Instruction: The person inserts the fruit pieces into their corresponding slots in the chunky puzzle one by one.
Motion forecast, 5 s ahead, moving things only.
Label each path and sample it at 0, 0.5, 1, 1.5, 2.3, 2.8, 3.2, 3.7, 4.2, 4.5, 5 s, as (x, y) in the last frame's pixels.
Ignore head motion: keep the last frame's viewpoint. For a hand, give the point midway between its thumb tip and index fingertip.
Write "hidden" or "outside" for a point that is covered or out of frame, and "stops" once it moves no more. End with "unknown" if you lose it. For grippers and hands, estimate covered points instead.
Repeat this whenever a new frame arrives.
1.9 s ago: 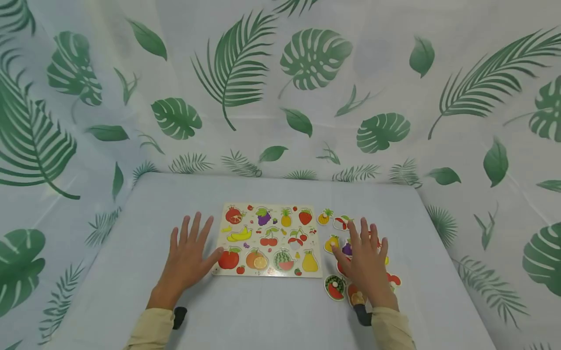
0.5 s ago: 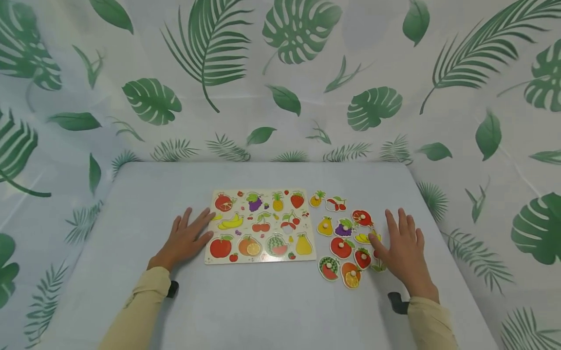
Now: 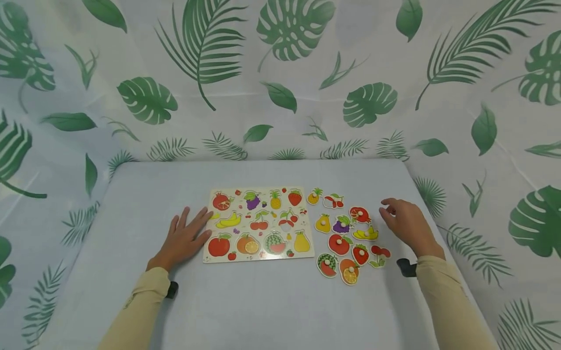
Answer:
red pomegranate puzzle piece: (359, 215) (359, 214) (356, 213) (353, 207) (279, 176) (233, 182) (218, 194) (216, 197) stops
right hand: (387, 209) (372, 210) (367, 215) (364, 208) (293, 178) (246, 183) (231, 193) (227, 197) stops

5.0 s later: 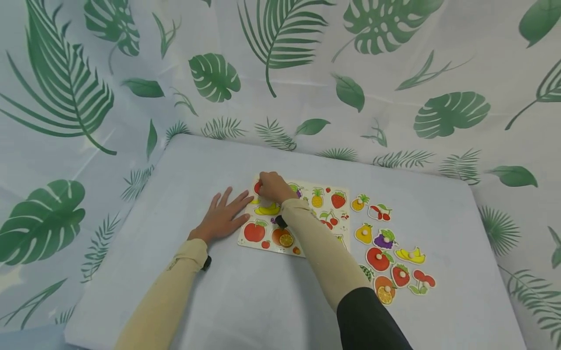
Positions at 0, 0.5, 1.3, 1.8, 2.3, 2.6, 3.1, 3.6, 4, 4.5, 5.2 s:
purple grape puzzle piece: (384, 238) (384, 238) (384, 238) (384, 238) (384, 238) (384, 238) (384, 239) (383, 238) (387, 229) (365, 205) (306, 185)
right hand: (269, 188) (279, 181) (331, 179) (379, 196) (402, 225) (401, 236) (395, 240) (395, 240) (398, 229) (376, 205) (318, 183)

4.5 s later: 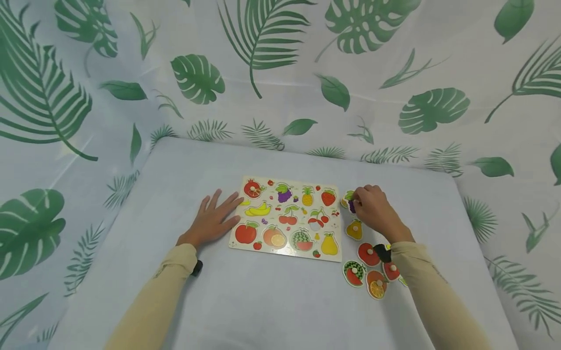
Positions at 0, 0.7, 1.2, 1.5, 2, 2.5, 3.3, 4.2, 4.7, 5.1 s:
purple grape puzzle piece: (353, 202) (295, 184) (281, 187) stops
right hand: (364, 202) (306, 182) (293, 182) (293, 186) (293, 191) (292, 192) (291, 191) (350, 170) (366, 177) (359, 191)

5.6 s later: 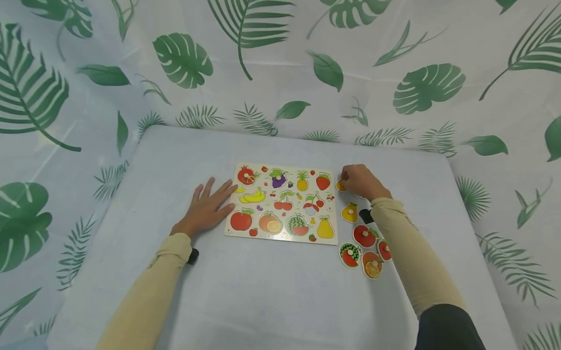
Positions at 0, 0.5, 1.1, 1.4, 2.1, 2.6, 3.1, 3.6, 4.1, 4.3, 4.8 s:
yellow pineapple puzzle piece: (342, 185) (342, 184) (325, 170) (314, 171) (300, 181) stops
right hand: (351, 183) (352, 182) (336, 171) (325, 172) (309, 180) (308, 181) (307, 181) (308, 180) (323, 178) (337, 176) (377, 179)

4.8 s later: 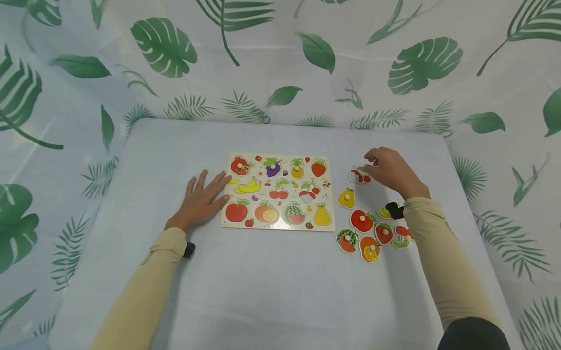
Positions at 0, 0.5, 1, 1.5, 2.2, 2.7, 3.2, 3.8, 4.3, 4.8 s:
red strawberry puzzle piece: (383, 233) (383, 233) (383, 233) (382, 232) (383, 233) (382, 228) (361, 204) (334, 171) (321, 161) (317, 167)
right hand: (372, 165) (398, 195) (402, 225) (390, 232) (391, 234) (390, 228) (370, 203) (344, 171) (331, 159) (325, 165)

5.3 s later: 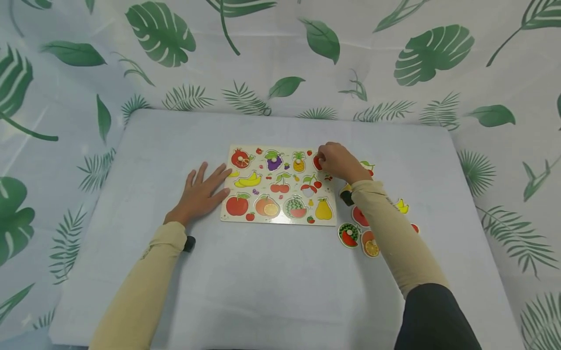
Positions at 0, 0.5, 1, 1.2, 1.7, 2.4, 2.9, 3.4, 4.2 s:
yellow banana puzzle piece: (401, 206) (401, 206) (401, 206) (401, 206) (401, 206) (401, 206) (396, 207) (392, 207) (386, 196)
right hand: (328, 161) (328, 161) (330, 162) (334, 162) (362, 164) (402, 192) (405, 210) (401, 208) (396, 198)

